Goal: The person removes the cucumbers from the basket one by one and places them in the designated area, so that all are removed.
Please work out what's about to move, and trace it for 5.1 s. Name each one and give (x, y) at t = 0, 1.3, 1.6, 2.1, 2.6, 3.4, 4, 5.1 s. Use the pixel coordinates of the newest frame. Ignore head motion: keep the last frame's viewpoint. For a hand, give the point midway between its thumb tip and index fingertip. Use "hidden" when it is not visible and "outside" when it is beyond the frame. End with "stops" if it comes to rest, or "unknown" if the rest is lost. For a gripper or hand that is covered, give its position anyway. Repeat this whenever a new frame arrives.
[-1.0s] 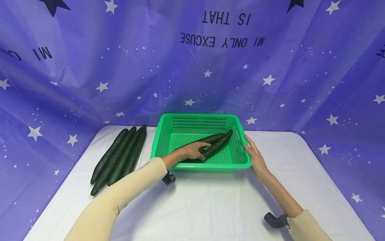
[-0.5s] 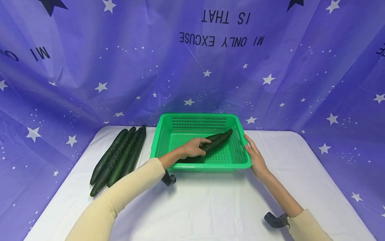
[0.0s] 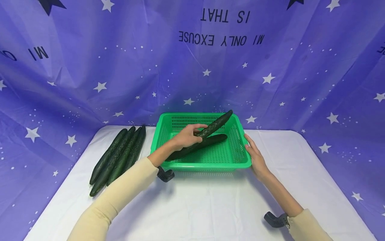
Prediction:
dark green bumpy cucumber: (202, 135) (136, 132) (115, 139) (98, 150) (98, 154) (98, 156) stops
left hand: (204, 134) (135, 127) (115, 133) (100, 143) (102, 146) (102, 150) (102, 151) (146, 131)

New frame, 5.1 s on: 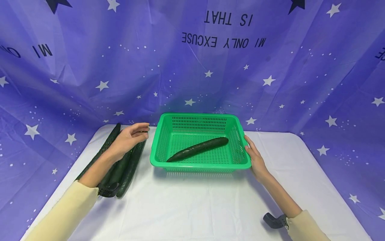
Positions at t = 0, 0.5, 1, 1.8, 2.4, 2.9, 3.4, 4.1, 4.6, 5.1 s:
dark green smooth cucumber: (197, 148) (197, 148) (197, 148) (198, 147) (199, 148) (199, 142) (191, 131) (159, 122) (111, 135) (89, 145)
left hand: (147, 130) (187, 140) (199, 141) (202, 145) (201, 148) (202, 141) (194, 129) (161, 119) (113, 129) (91, 139)

